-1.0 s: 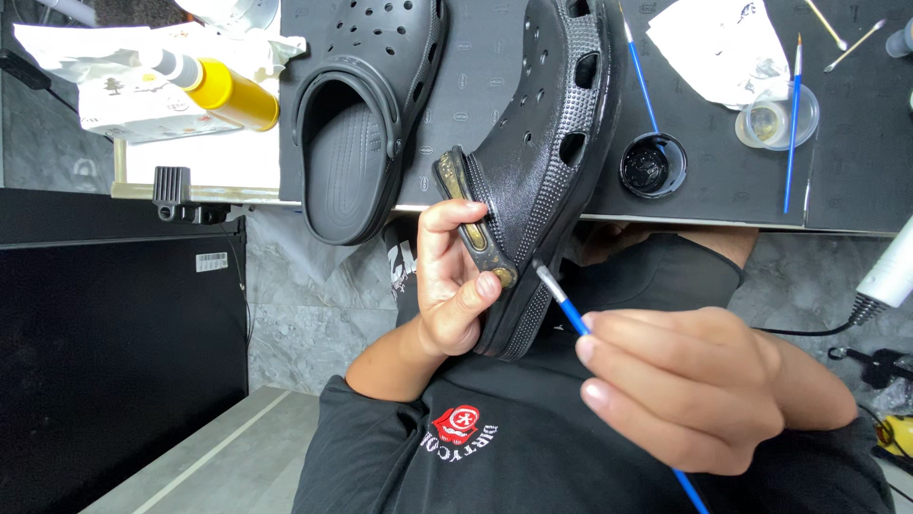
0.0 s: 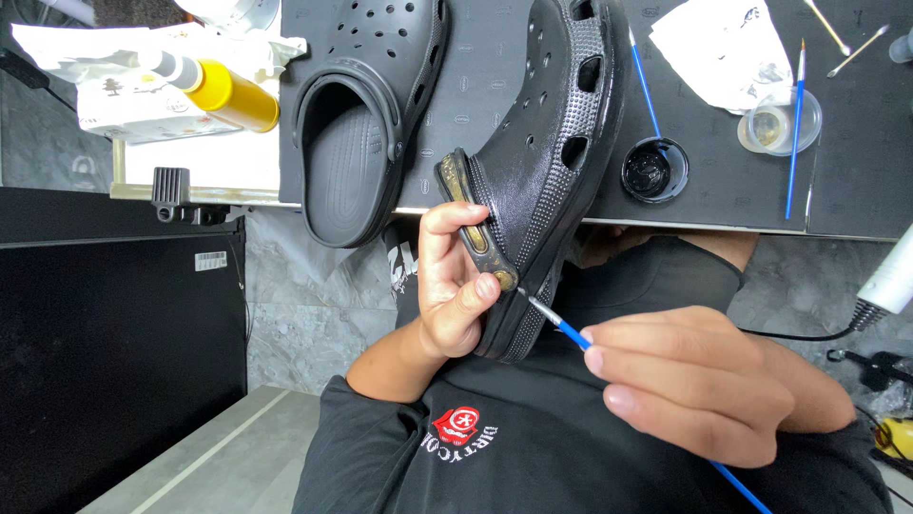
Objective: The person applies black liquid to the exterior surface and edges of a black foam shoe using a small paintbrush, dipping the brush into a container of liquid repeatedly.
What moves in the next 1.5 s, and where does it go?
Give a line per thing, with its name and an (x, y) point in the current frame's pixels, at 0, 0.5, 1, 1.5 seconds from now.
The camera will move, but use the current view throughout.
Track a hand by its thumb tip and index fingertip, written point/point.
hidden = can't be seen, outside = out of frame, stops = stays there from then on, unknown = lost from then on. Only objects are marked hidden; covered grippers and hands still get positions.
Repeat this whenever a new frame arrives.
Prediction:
blue-handled paintbrush: (642, 397) (628, 391) (598, 405) (609, 409)
left hand: (489, 283)/(478, 207) (485, 281)/(476, 211) (489, 273)/(478, 205) (491, 260)/(481, 196)
right hand: (626, 406)/(628, 381) (619, 403)/(622, 393) (604, 430)/(597, 409) (620, 441)/(608, 411)

